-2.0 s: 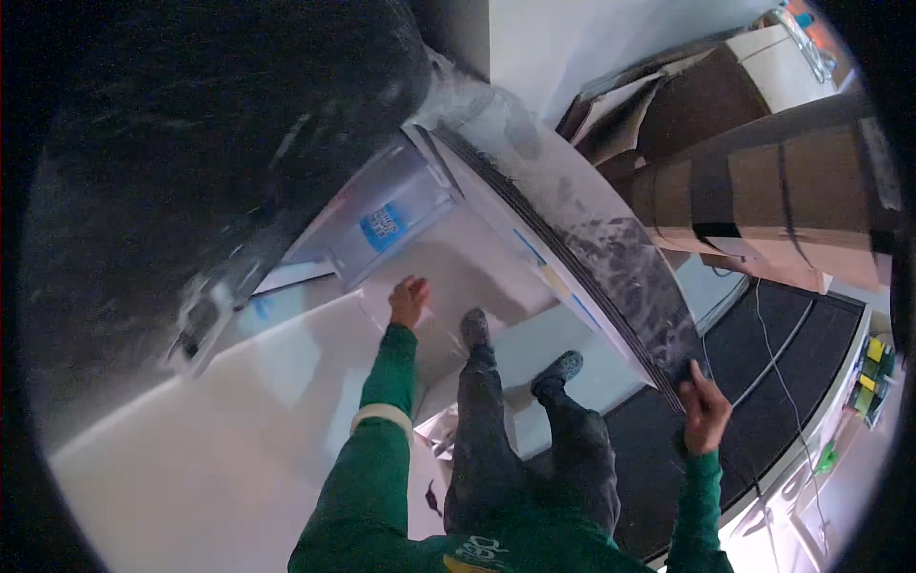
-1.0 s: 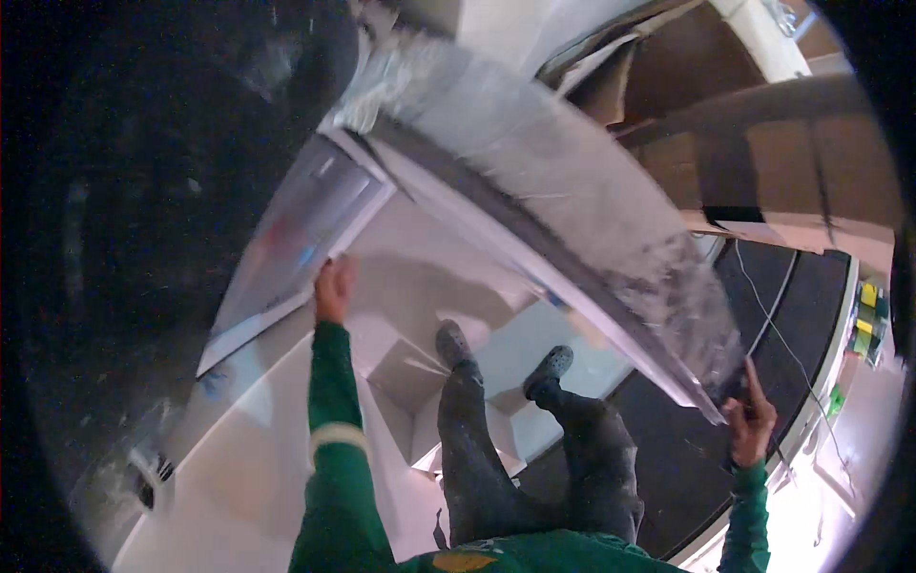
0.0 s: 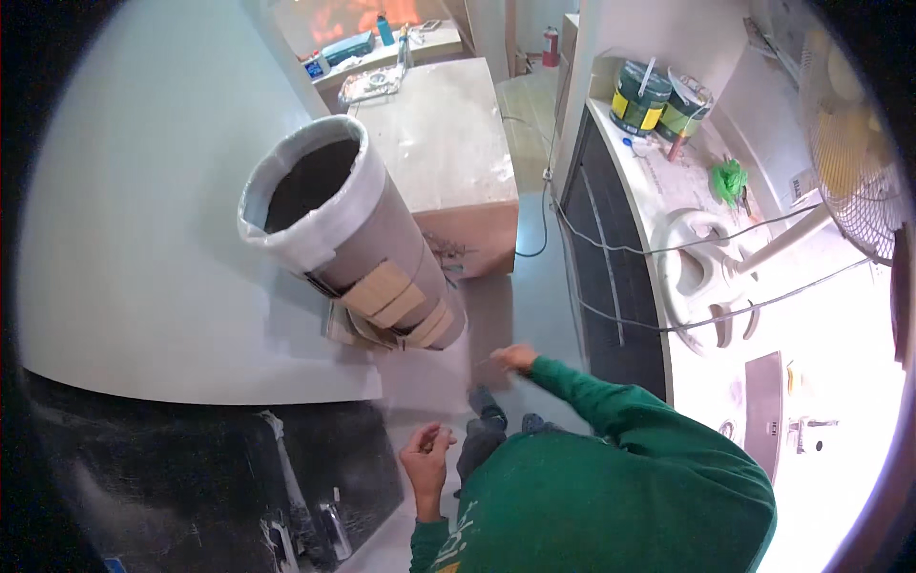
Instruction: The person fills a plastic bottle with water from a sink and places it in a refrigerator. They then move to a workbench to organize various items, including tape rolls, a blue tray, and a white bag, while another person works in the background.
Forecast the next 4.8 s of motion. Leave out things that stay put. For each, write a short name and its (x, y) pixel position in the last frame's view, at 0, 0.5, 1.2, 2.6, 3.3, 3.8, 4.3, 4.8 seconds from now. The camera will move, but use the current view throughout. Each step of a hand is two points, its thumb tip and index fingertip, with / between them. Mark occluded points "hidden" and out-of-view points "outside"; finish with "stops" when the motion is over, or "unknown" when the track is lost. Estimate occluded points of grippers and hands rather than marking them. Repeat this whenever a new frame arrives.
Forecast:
folded dark sandpaper piece: (487, 372) (599, 297) hidden hidden outside (534, 29) (523, 41) (523, 41)
left hand: (440, 436)/(436, 429) (497, 295)/(491, 289) (602, 187)/(598, 186) (483, 95)/(473, 93) (481, 84)/(470, 89) (484, 88)/(477, 90) (480, 88)/(474, 87) (472, 64)/(475, 71)
right hand: (493, 366)/(487, 365) (598, 258)/(589, 273) (606, 157)/(603, 160) outside outside (524, 20)/(526, 25) (507, 36)/(511, 40) (504, 33)/(506, 37)

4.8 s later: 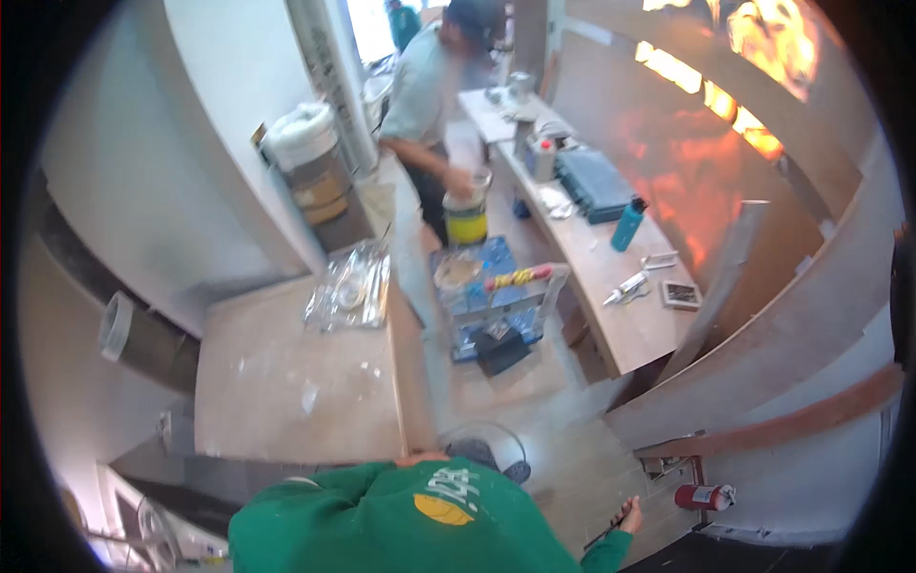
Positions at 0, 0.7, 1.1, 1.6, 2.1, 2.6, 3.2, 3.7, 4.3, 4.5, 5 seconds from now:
thick stack of masking tape rolls: (349, 292) (349, 292) (349, 292) (347, 287) (338, 306) (369, 273) (361, 300) (326, 300) (357, 300) (361, 308) (358, 313)
thin masking tape roll: hidden hidden hidden (416, 200) (416, 200) hidden hidden (331, 272) (367, 274) (373, 284) (371, 286)
clear plastic bag of brushes: (349, 288) (349, 288) (349, 288) (349, 288) (349, 288) (349, 288) (366, 294) (374, 291) (366, 268) (369, 274) (366, 290)
folded dark sandpaper piece: (604, 533) (607, 438) (604, 388) (582, 349) (466, 278) (435, 315) (432, 330) (442, 332) hidden hidden hidden
left hand: (445, 453)/(451, 458) (379, 362)/(380, 367) (360, 291)/(361, 273) (344, 290)/(342, 282) (329, 310)/(323, 312) (361, 283)/(356, 279) (354, 304)/(351, 301) (326, 305)/(330, 304) (357, 304)/(368, 302) (362, 312)/(370, 308) (357, 317)/(357, 319)
right hand: (639, 493)/(629, 498) (596, 389)/(593, 398) (589, 349)/(589, 360) (566, 310)/(566, 320) (435, 263)/(438, 270) (410, 299)/(416, 303) (406, 312)/(412, 312) (413, 313)/(421, 310) (386, 287)/(393, 299) (385, 302)/(391, 296) (384, 323)/(388, 318)

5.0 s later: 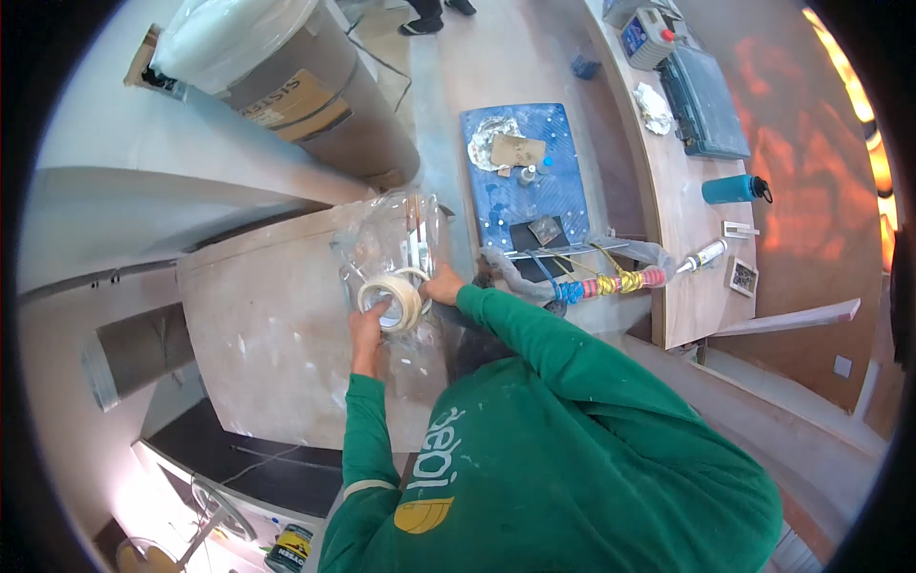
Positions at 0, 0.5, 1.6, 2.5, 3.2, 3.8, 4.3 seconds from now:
thick stack of masking tape rolls: (388, 302) (361, 308) (350, 345) (469, 360) (496, 373) (455, 447) (442, 437)
thin masking tape roll: (411, 289) (429, 286) (400, 299) (583, 304) (632, 189) (643, 238) (639, 262)
clear plastic bag of brushes: (392, 255) (394, 267) (377, 280) (515, 304) (494, 362) (447, 409) (450, 389)
folded dark sandpaper piece: hidden hidden (461, 337) (627, 313) (687, 244) (679, 287) (682, 292)
left hand: (385, 302)/(383, 294) (359, 310)/(360, 299) (365, 336)/(364, 327) (484, 359)/(474, 347) (477, 390)/(474, 375) (447, 452)/(438, 441) (437, 438)/(432, 424)
right hand: (419, 289)/(421, 268) (440, 283)/(433, 270) (403, 300)/(391, 288) (579, 297)/(559, 295) (638, 201)/(640, 209) (646, 268)/(651, 253) (635, 290)/(643, 260)

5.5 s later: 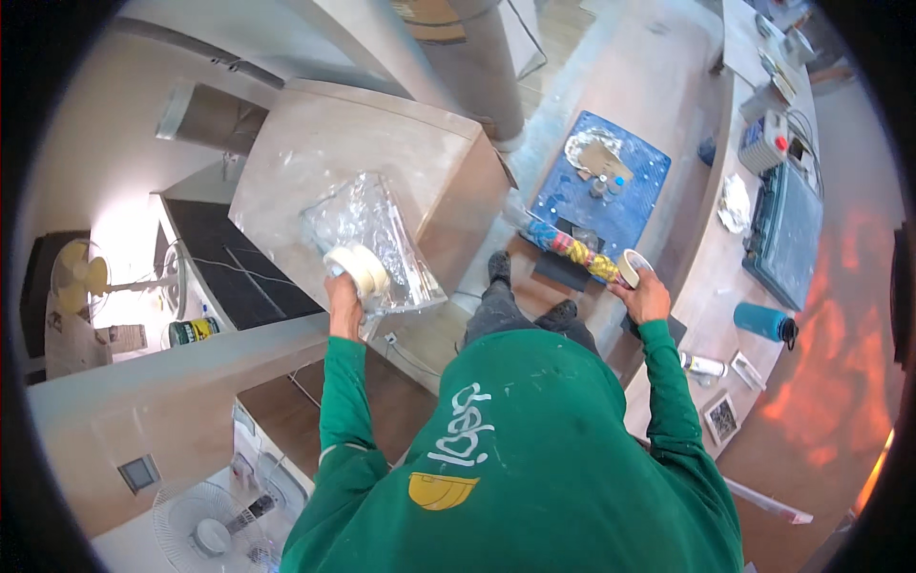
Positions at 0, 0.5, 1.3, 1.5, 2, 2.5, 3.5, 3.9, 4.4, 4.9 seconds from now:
thick stack of masking tape rolls: (356, 272) (356, 196) (335, 190) stops
thin masking tape roll: (635, 268) (643, 253) (649, 229) (652, 205) (661, 207) (639, 267) (620, 312) (623, 296) (636, 267) (630, 233)
clear plastic bag of brushes: (375, 244) (374, 184) (370, 166) stops
black sandpaper sheet: (568, 258) (568, 258) (568, 258) (568, 258) (568, 258) (568, 258) (588, 236) (577, 234) (509, 253) (397, 196)
folded dark sandpaper piece: (655, 328) (663, 316) (645, 285) (652, 281) (670, 272) hidden hidden hidden (628, 304) (632, 293)
blue platform trolley: (600, 191) (599, 183) (597, 181) (602, 182) (631, 167) (613, 171) (613, 172) (613, 168) (619, 173) (621, 177)
left hand: (351, 263)/(351, 254) (351, 195)/(351, 192) (461, 277)/(487, 267) (536, 314)/(561, 300) (544, 301)/(543, 293) (550, 241)/(547, 236) (569, 226)/(564, 224) (555, 235)/(552, 232) (483, 247)/(480, 246) (354, 231)/(358, 235)
right hand: (612, 287)/(636, 277) (620, 271)/(642, 259) (626, 242)/(647, 230) (635, 223)/(652, 217) (642, 222)/(653, 211) (621, 275)/(635, 260) (599, 311)/(611, 304) (605, 298)/(618, 287) (612, 276)/(626, 262) (611, 249)/(623, 237)

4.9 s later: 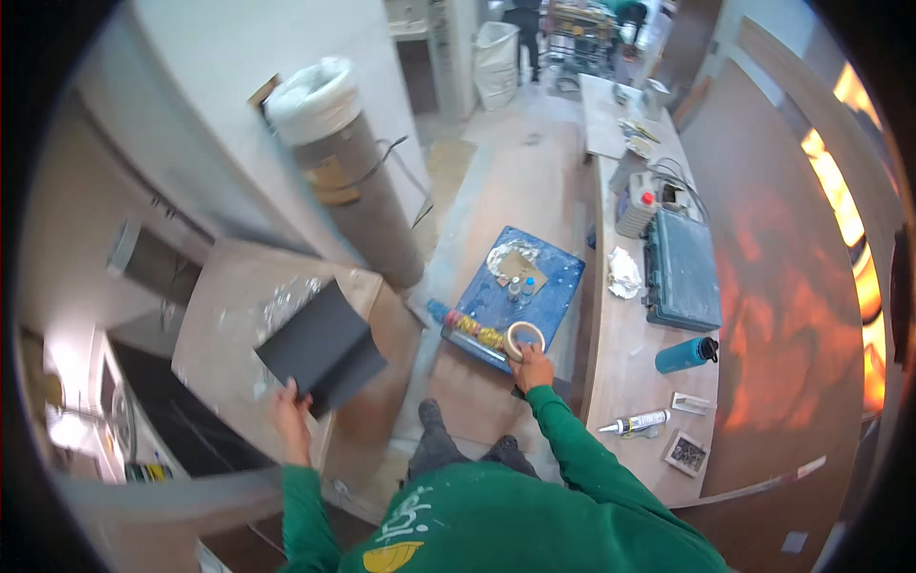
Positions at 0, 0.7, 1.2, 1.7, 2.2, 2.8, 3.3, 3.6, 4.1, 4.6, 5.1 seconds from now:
thin masking tape roll: (524, 341) (534, 341) (548, 348) (568, 363) (574, 369) (584, 319) (593, 264) (591, 241) (580, 208) (582, 180) (575, 157)
black sandpaper sheet: (321, 348) (227, 322) (202, 323) (240, 354) (236, 354) (236, 354) (236, 354) (236, 354) (236, 354) hidden hidden
folded dark sandpaper piece: (541, 390) (553, 388) (559, 402) (538, 413) (539, 398) (548, 348) (570, 294) (569, 267) (559, 227) (564, 198) (562, 171)
blue platform trolley: (515, 298) (486, 312) (479, 297) (482, 287) (505, 276) (518, 255) (515, 209) (517, 189) (525, 165) (523, 146) (521, 132)
left hand: (290, 381)/(293, 384) (218, 355)/(219, 353) (199, 355)/(203, 353) (231, 379)/(234, 384) (431, 300)/(431, 314) (452, 285)/(452, 288) (470, 240)/(467, 246) (476, 215)/(475, 221) (475, 188)/(478, 192) (485, 169)/(487, 173) (484, 156)/(484, 162)
right hand: (511, 360)/(519, 347) (522, 359)/(532, 344) (527, 361)/(539, 351) (548, 372)/(560, 370) (560, 358)/(562, 372) (567, 307)/(571, 324) (576, 257)/(581, 273) (574, 234)/(582, 251) (566, 201)/(571, 216) (568, 176)/(575, 189) (562, 156)/(569, 166)

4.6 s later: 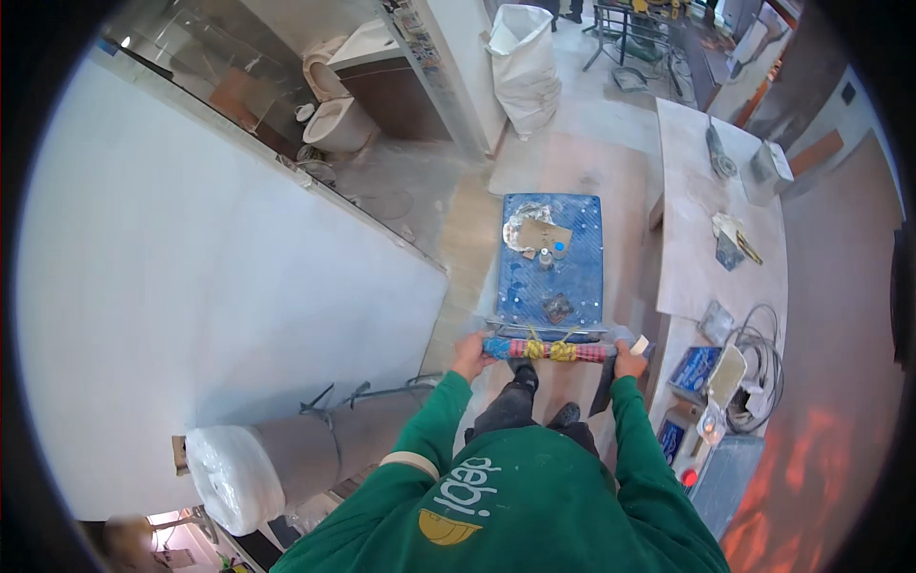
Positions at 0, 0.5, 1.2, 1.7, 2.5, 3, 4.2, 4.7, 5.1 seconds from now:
thin masking tape roll: (638, 345) (638, 286) (612, 290) (642, 333) (636, 347) (635, 343) (639, 358) (646, 367) (639, 361)
folded dark sandpaper piece: (604, 385) (612, 330) (585, 321) (598, 375) hidden hidden hidden hidden hidden
blue platform trolley: (551, 262) (549, 209) (535, 196) (529, 216) (535, 219) (536, 225) stops
brown cardboard scrap: (544, 236) (544, 236) (544, 236) (544, 236) (544, 236) (535, 216) (528, 223) (520, 209) (514, 216)
crumpled stained white rag: (522, 225) (522, 225) (522, 225) (522, 225) (522, 225) (522, 225) (522, 225) (512, 190) (505, 206)
left hand: (488, 333)/(491, 333) (485, 291)/(487, 298) (457, 286)/(457, 300) (524, 253)/(513, 230) (512, 232)/(509, 227) (522, 216)/(524, 210) (527, 214)/(522, 213) (510, 202)/(516, 189) (510, 205)/(519, 196)
right hand: (619, 341)/(625, 354) (617, 285)/(624, 301) (590, 288)/(596, 303) (625, 336)/(633, 339) (617, 352)/(627, 355) (616, 348)/(630, 351) (619, 363)/(633, 366) (624, 373)/(639, 378) (619, 363)/(636, 370)

